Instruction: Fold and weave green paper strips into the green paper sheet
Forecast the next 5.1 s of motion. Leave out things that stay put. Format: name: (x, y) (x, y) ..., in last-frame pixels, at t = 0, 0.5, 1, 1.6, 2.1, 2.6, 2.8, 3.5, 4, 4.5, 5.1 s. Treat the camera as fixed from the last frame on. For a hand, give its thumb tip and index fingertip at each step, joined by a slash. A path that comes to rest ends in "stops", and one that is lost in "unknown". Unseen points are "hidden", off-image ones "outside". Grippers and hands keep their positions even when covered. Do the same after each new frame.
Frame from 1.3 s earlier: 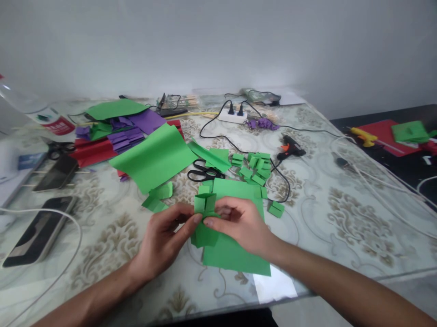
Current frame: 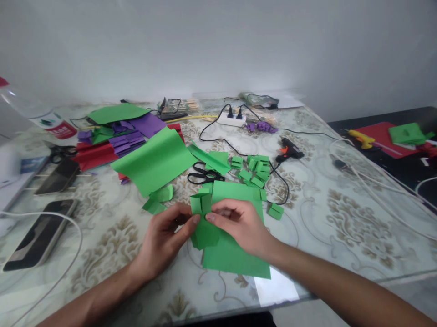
folded green paper strip: (203, 222) (202, 222) (202, 225) (203, 226) (198, 221) (209, 222) (209, 223) (210, 220) (211, 216) (196, 237) (205, 221)
left hand: (196, 217)/(193, 223) (199, 218)/(198, 224) (200, 220)/(196, 228) (199, 219)/(196, 226) (197, 212)/(189, 224) (203, 218)/(200, 222) (203, 217)/(201, 221) (200, 216)/(198, 224) (203, 216)/(203, 216) (205, 226)/(202, 233) (197, 211)/(195, 210)
right hand: (201, 220)/(207, 215) (201, 220)/(209, 219) (205, 217)/(210, 218) (205, 217)/(211, 216) (210, 210)/(212, 211) (202, 218)/(220, 220) (205, 215)/(224, 222) (208, 212)/(224, 222) (205, 212)/(225, 219) (203, 232)/(206, 223) (208, 213)/(211, 210)

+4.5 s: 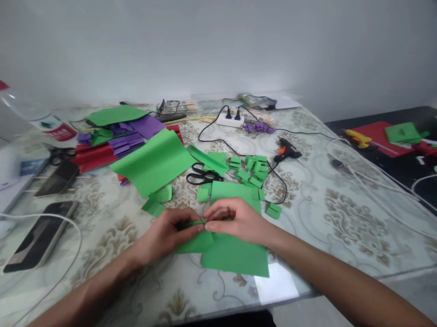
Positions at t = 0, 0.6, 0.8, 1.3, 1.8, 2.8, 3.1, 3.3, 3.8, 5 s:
folded green paper strip: (195, 237) (203, 221) (203, 218) (203, 214) (203, 220) (203, 220) (206, 213) (204, 218) (201, 224) (204, 218)
left hand: (204, 226)/(201, 233) (195, 211)/(193, 210) (191, 209)/(191, 208) (189, 204)/(189, 207) (190, 207)/(190, 211) (196, 212)/(195, 217) (190, 200)/(186, 210) (191, 201)/(188, 210) (194, 208)/(191, 216) (203, 222)/(198, 215)
right hand: (202, 232)/(204, 223) (206, 213)/(209, 209) (210, 209)/(207, 207) (209, 210)/(211, 201) (211, 213)/(204, 214) (205, 211)/(206, 213) (208, 204)/(210, 206) (203, 218)/(209, 215) (200, 222)/(210, 223) (204, 216)/(210, 213)

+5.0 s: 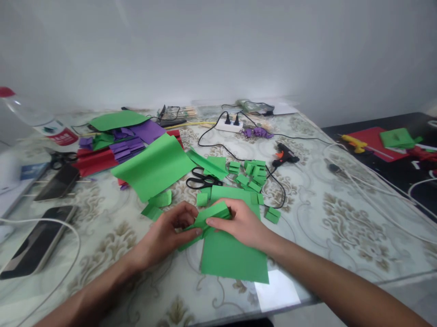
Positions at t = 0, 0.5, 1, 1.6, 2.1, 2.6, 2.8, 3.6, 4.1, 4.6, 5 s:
folded green paper strip: (203, 223) (203, 221) (202, 221) (203, 224) (203, 224) (203, 219) (203, 213) (205, 221) (206, 234) stops
left hand: (203, 227)/(198, 220) (197, 218)/(197, 217) (189, 219)/(197, 220) (197, 222)/(199, 221) (197, 220)/(196, 225) (195, 218)/(192, 225) (194, 213)/(190, 220) (204, 220)/(199, 221) (198, 220)/(199, 222) (191, 225)/(199, 221) (198, 222)/(202, 222)
right hand: (203, 221)/(210, 217) (205, 218)/(203, 214) (214, 216)/(207, 212) (205, 220)/(203, 223) (206, 215)/(205, 220) (210, 202)/(215, 211) (225, 186)/(219, 198) (200, 221)/(210, 217) (212, 218)/(205, 218) (202, 220)/(203, 219) (203, 222)/(202, 219)

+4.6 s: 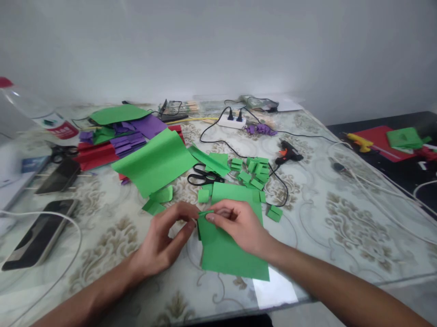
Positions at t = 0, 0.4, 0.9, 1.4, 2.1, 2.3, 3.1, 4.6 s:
folded green paper strip: (207, 227) (207, 227) (207, 229) (207, 229) (205, 231) (205, 234) stops
right hand: (203, 217)/(204, 215) (204, 219)/(203, 216) (205, 217)/(202, 219) (205, 219)/(203, 218) (201, 224)/(208, 228) (203, 220)/(206, 223) stops

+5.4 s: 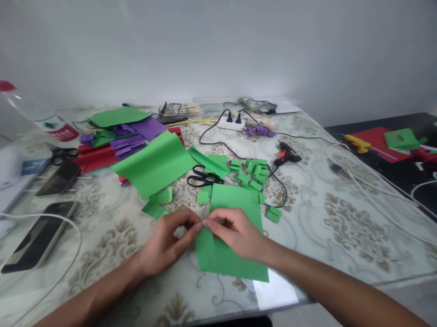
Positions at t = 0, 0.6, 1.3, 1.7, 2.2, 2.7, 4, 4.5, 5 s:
folded green paper strip: (206, 247) (204, 241) (204, 235) (208, 226) (208, 220) stops
left hand: (200, 224)/(198, 233) (196, 220)/(193, 230) (196, 217)/(194, 228) (199, 220)/(194, 232) (195, 213)/(190, 228) (198, 220)/(187, 235) (198, 219)/(184, 237) (192, 219)/(186, 239) (174, 231)/(178, 241)
right hand: (199, 223)/(209, 235) (197, 223)/(208, 233) (195, 233)/(210, 235) (200, 223)/(203, 227) (202, 216)/(204, 220) (203, 214)/(206, 219) (202, 214)/(205, 219) (201, 214)/(206, 220) (201, 215)/(208, 217)

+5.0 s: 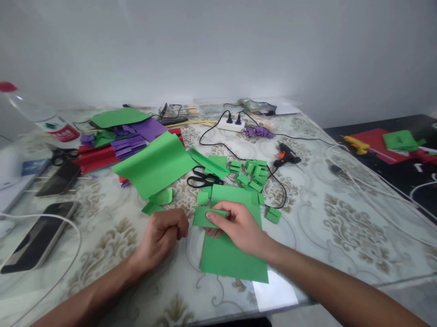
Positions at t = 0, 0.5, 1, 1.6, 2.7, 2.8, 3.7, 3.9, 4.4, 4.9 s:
folded green paper strip: (209, 218) (209, 217) (209, 216) (209, 216) (209, 218) (207, 221) (205, 236) (205, 237) (205, 239) (195, 242)
left hand: (173, 232)/(177, 241) (174, 226)/(173, 236) (181, 212)/(179, 221) (180, 213)/(176, 211) (190, 214)/(193, 213) (193, 217)/(194, 222) (198, 220)/(196, 229) stops
right hand: (200, 215)/(208, 218) (202, 213)/(208, 217) (202, 213)/(208, 217) (203, 212)/(208, 217) (202, 214)/(207, 219) (202, 216)/(207, 221) (201, 225)/(206, 221) (204, 218)/(205, 218) (203, 219)/(207, 217) (196, 230)/(208, 228)

